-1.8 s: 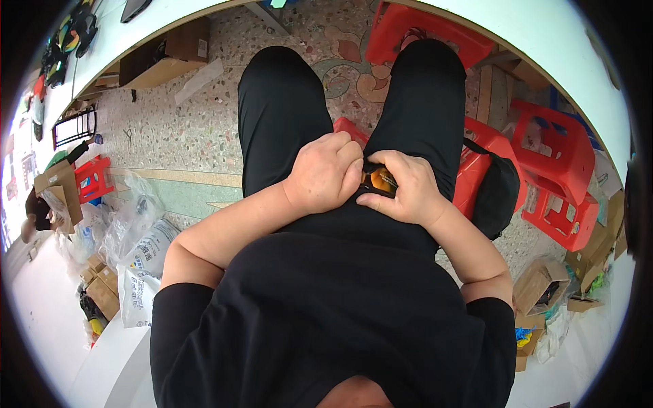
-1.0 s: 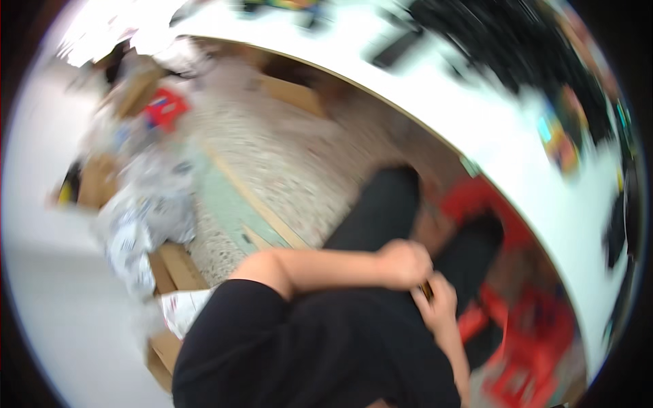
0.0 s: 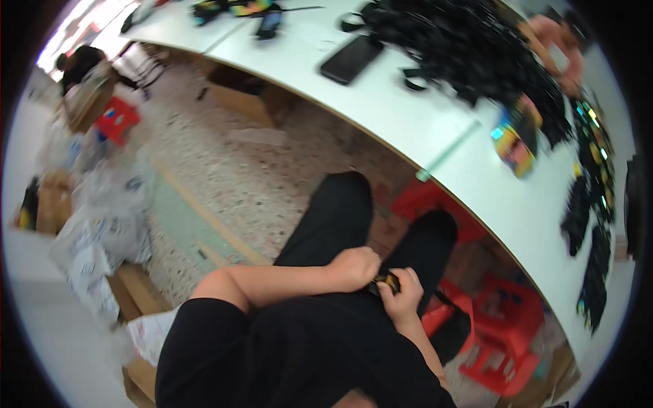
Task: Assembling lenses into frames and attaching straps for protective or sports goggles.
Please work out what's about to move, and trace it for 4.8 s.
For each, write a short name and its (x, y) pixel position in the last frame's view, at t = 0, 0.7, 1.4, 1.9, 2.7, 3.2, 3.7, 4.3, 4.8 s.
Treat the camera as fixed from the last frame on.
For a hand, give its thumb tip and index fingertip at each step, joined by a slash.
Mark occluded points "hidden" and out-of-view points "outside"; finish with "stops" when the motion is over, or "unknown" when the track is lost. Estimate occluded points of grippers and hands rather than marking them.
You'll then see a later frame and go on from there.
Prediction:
black goggles with mirrored lens: (386, 282) (439, 184) (430, 171) (430, 177) (471, 252) (505, 277) (559, 271) (569, 255) (555, 230)
left hand: (373, 273)/(370, 269) (418, 188)/(423, 196) (420, 197)/(423, 198) (427, 190)/(441, 202) (448, 230)/(457, 217) (481, 276)/(487, 249) (469, 269)/(485, 255) (427, 261)/(436, 253) (530, 213)/(516, 209)
right hand: (376, 282)/(391, 274) (453, 192)/(450, 190) (443, 169)/(454, 177) (440, 159)/(456, 174) (443, 282)/(483, 250) (483, 294)/(500, 281) (552, 292)/(558, 287) (560, 278)/(567, 275) (511, 249)/(521, 235)

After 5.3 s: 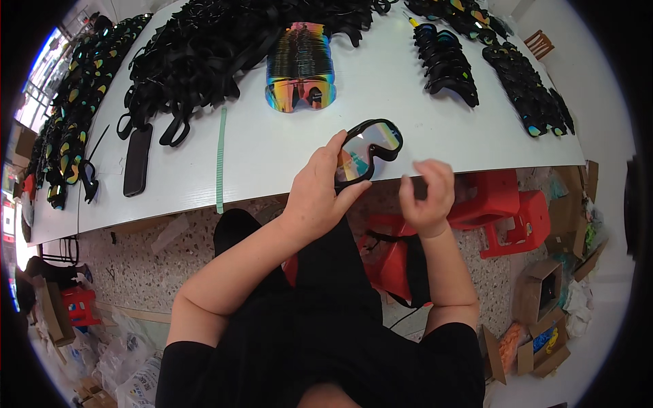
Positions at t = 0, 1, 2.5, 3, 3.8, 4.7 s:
black goggles with mirrored lens: (365, 149) (403, 165) (455, 102) (465, 109) stops
black goggle frame: (174, 130) (174, 130) (174, 130) (174, 130) (154, 166) (274, 269)
rainbow mirrored lens: (301, 96) (301, 96) (301, 96) (301, 96) (301, 91) (308, 263)
left hand: (362, 186)/(340, 132) (379, 200)/(385, 148) (335, 238)/(333, 209) (293, 246)/(290, 236) (145, 166)/(150, 162) (242, 249)/(260, 259)
right hand: (407, 177)/(417, 163) (430, 164)/(441, 137) (471, 111)/(477, 109) (330, 100)/(326, 73) (322, 103)/(323, 78) (319, 259)/(301, 242)

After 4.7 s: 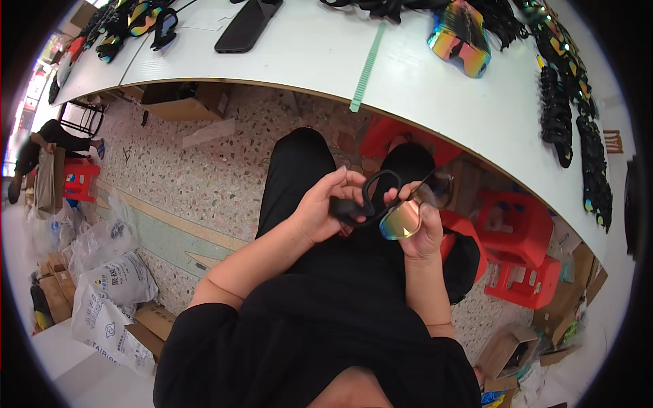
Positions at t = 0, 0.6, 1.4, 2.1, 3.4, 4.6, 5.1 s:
black goggle frame: (365, 201) (363, 184) (372, 185) (373, 187) (365, 211) stops
rainbow mirrored lens: (413, 209) (382, 200) (384, 198) (386, 198) (371, 212) stops
left hand: (337, 166)/(353, 185) (363, 160)/(365, 159) (370, 167)/(369, 164) (369, 202)/(373, 175) (358, 237)/(375, 191) (358, 239)/(374, 189) (364, 227)/(374, 183)
right hand: (424, 210)/(407, 187) (386, 219)/(400, 198) (388, 214)/(403, 195) (386, 216)/(401, 196) (385, 232)/(395, 193) (393, 223)/(388, 195) (397, 213)/(389, 199)

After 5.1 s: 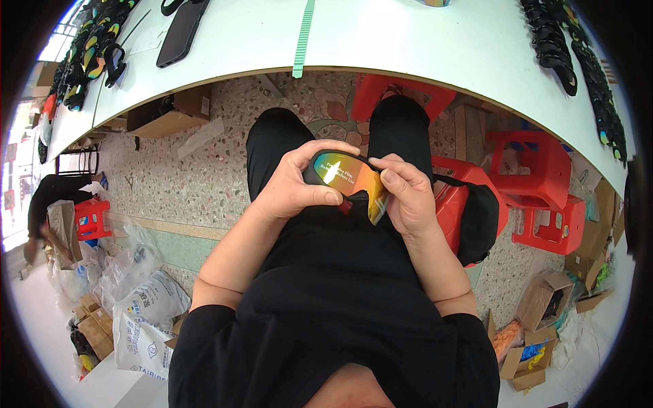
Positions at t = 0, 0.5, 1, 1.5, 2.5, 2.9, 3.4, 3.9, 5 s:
black goggle frame: (345, 181) (337, 174) (343, 185) (357, 184) (343, 179) (353, 171) (357, 168) (363, 170) (366, 169)
rainbow mirrored lens: (352, 180) (341, 170) (345, 182) (361, 186) (346, 174) (353, 167) (358, 162) (365, 164) (367, 162)
left hand: (342, 202)/(348, 149) (338, 186)/(338, 141) (340, 202)/(345, 155) (353, 195)/(352, 158) (326, 170)/(321, 154) (337, 171)/(326, 151) (345, 173)/(327, 148) (350, 174)/(336, 154) (364, 178)/(343, 149)
right hand: (383, 176)/(370, 163) (355, 216)/(364, 155) (356, 210)/(363, 168) (403, 177)/(369, 159) (404, 193)/(379, 176) (402, 186)/(388, 159) (402, 198)/(395, 158) (397, 183)/(399, 159) (403, 177)/(395, 176)

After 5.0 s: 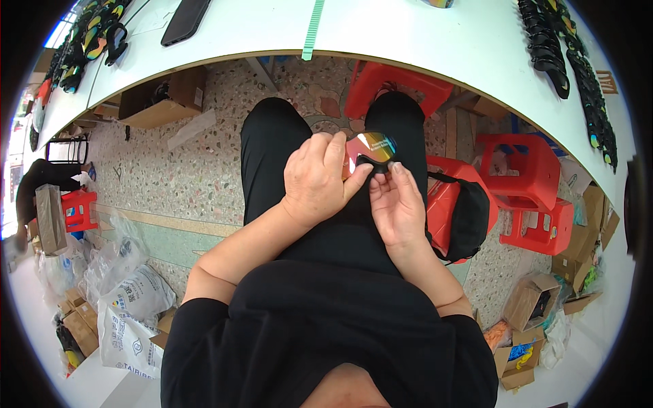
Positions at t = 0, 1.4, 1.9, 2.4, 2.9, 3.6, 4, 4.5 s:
black goggle frame: (365, 156) (374, 169) (367, 175) (364, 183) (372, 181) (346, 153) (358, 160) (342, 146)
rainbow mirrored lens: (366, 150) (375, 164) (369, 170) (366, 179) (375, 181) (352, 148) (367, 158) (351, 144)
left hand: (363, 165)/(343, 135) (380, 192)/(353, 148) (356, 177)/(349, 156) (362, 195)/(347, 168) (359, 159)/(357, 152) (365, 158)/(365, 141) (374, 181)/(370, 159) (360, 173)/(363, 160)
right hand: (400, 166)/(393, 165) (371, 171)/(368, 165) (382, 204)/(401, 158) (365, 194)/(373, 164) (362, 190)/(376, 161) (359, 177)/(374, 153) (358, 178)/(367, 142) (349, 163)/(350, 122)

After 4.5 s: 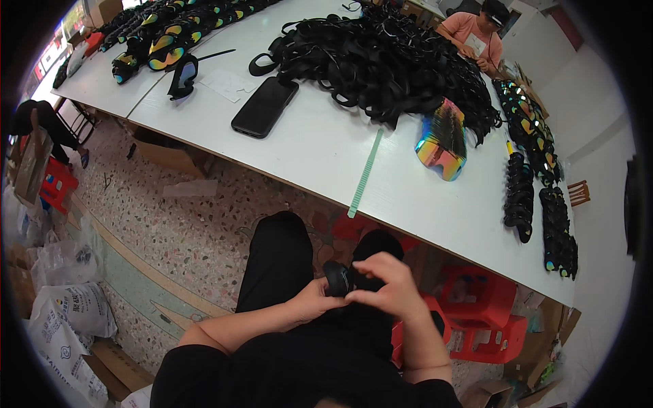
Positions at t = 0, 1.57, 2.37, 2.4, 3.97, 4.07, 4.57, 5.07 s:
black goggle frame: (343, 278) (311, 263) (337, 278) (338, 277) (333, 277) (335, 278) (339, 278) (341, 277)
rainbow mirrored lens: (350, 278) (318, 265) (343, 281) (344, 279) (340, 275) (342, 276) stops
left hand: (349, 300)/(351, 289) (322, 299)/(337, 276) (348, 299)/(353, 286) (348, 295)/(353, 284) (343, 289)/(347, 282) (345, 290)/(349, 283) (348, 294)/(352, 285) (349, 297)/(354, 286)
right hand: (350, 295)/(357, 266) (378, 295)/(377, 289) (372, 294)/(376, 281) (374, 293)/(380, 281) (366, 290)/(368, 284) (368, 291)/(370, 285) stops

